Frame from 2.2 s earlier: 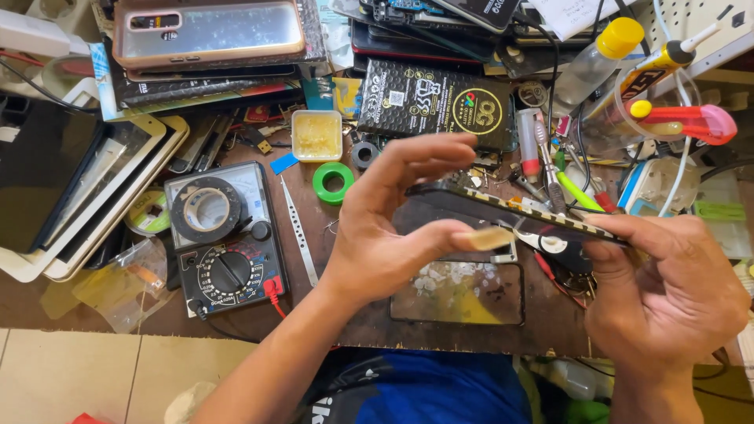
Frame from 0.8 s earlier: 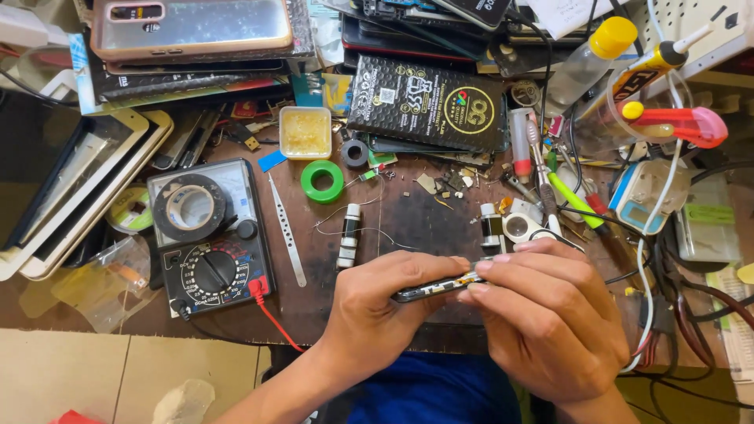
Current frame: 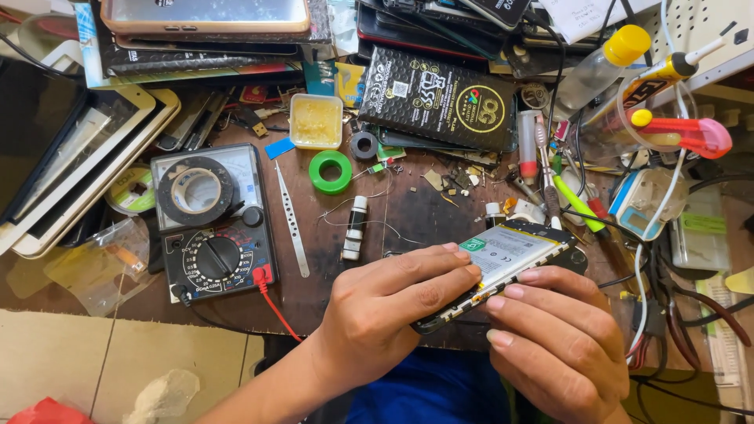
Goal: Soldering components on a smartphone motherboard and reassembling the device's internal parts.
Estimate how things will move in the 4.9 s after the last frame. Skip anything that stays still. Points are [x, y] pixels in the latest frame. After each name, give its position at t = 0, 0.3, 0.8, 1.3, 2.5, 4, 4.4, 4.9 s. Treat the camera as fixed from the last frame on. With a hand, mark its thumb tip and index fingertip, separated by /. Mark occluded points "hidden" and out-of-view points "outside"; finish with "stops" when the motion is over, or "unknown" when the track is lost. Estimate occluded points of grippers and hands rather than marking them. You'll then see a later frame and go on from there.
opened black smartphone: [497, 271] [494, 270] [493, 271] [489, 266] [457, 244] stops
left hand: [421, 275]/[472, 274] [429, 280]/[471, 278] [415, 276]/[473, 276] [410, 274]/[467, 272] [438, 256]/[449, 234] [444, 257]/[448, 230] stops
right hand: [491, 349]/[505, 339] [489, 348]/[507, 341] [486, 337]/[511, 341] [486, 333]/[504, 332] [480, 247]/[475, 267] stops

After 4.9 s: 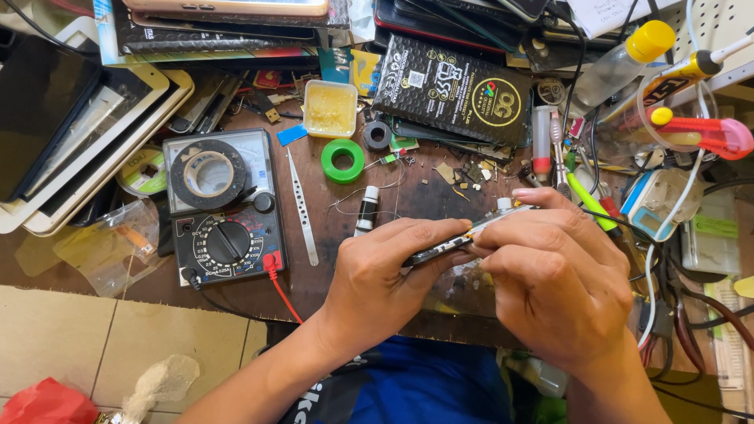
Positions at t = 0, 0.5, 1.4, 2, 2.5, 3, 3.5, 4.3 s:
opened black smartphone: [470, 236] [473, 236] [471, 235] [473, 233] [489, 248] [489, 239] [478, 256] [477, 261]
left hand: [458, 251]/[462, 226] [457, 252]/[464, 228] [459, 250]/[465, 223] [459, 251]/[462, 227] [465, 259]/[473, 230] [451, 246]/[439, 218] [438, 258]/[438, 248] [435, 258]/[434, 255]
right hand: [501, 242]/[493, 264] [497, 246]/[500, 271] [506, 241]/[496, 262] [491, 245]/[498, 268] [535, 259]/[527, 237] [518, 257]/[518, 236] [497, 272]/[496, 251] [493, 276]/[496, 256]

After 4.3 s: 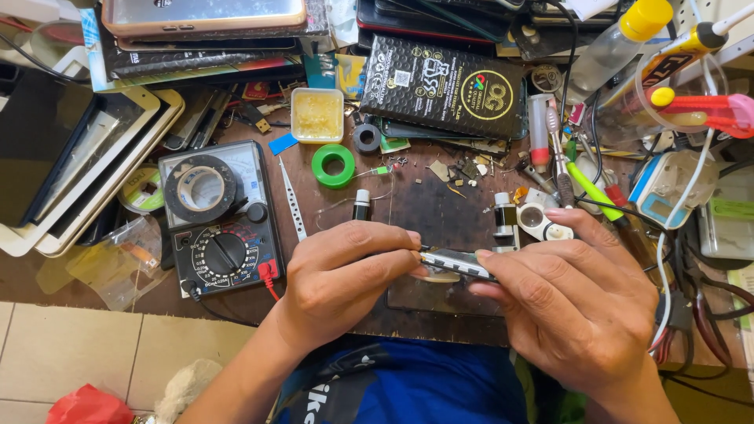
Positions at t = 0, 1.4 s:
opened black smartphone: [459, 264] [428, 192]
left hand: [416, 263]/[416, 259] [446, 203]/[429, 124]
right hand: [476, 278]/[479, 257] [524, 276]/[546, 231]

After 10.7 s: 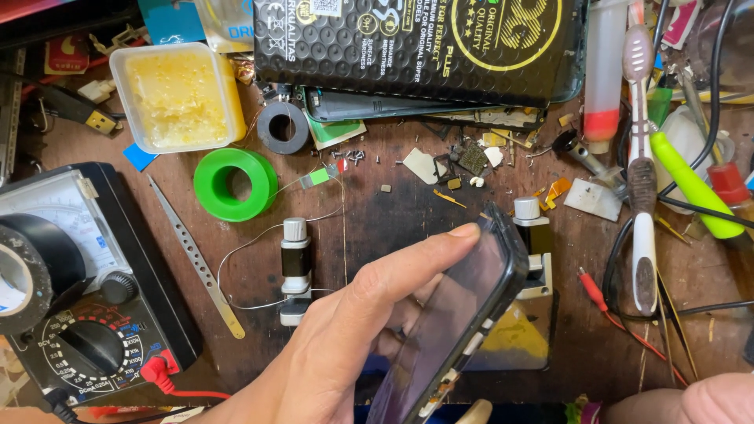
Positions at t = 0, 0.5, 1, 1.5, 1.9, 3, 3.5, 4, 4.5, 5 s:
opened black smartphone: [445, 336] [433, 338] [399, 373] [403, 392] outside [483, 391] [488, 396] stops
black and white magnifying loupe: hidden hidden [713, 269] [622, 277] [684, 408] stops
left hand: outside/[468, 230] outside/[457, 231] outside/[437, 234] outside/[469, 293] outside/[543, 392] outside outside outside outside outside

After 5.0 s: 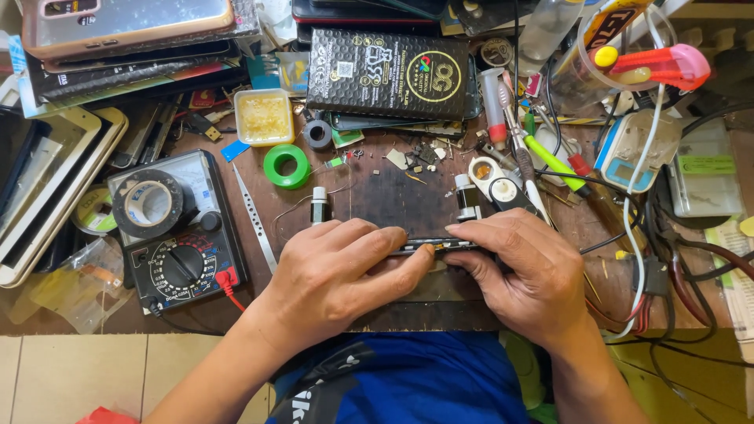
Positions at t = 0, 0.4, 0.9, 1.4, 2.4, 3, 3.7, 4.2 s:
left hand: [406, 251]/[430, 252] [404, 247]/[428, 250] [411, 243]/[420, 227] [406, 237]/[414, 224] [404, 236]/[413, 225] [403, 238]/[412, 225] [405, 237]/[411, 230] [404, 250]/[415, 247]
right hand: [448, 252]/[452, 230] [447, 251]/[452, 228] [440, 238]/[443, 214] [433, 238]/[437, 212] [433, 239]/[436, 213] [432, 239]/[436, 213] [432, 240]/[436, 216] [438, 246]/[439, 225]

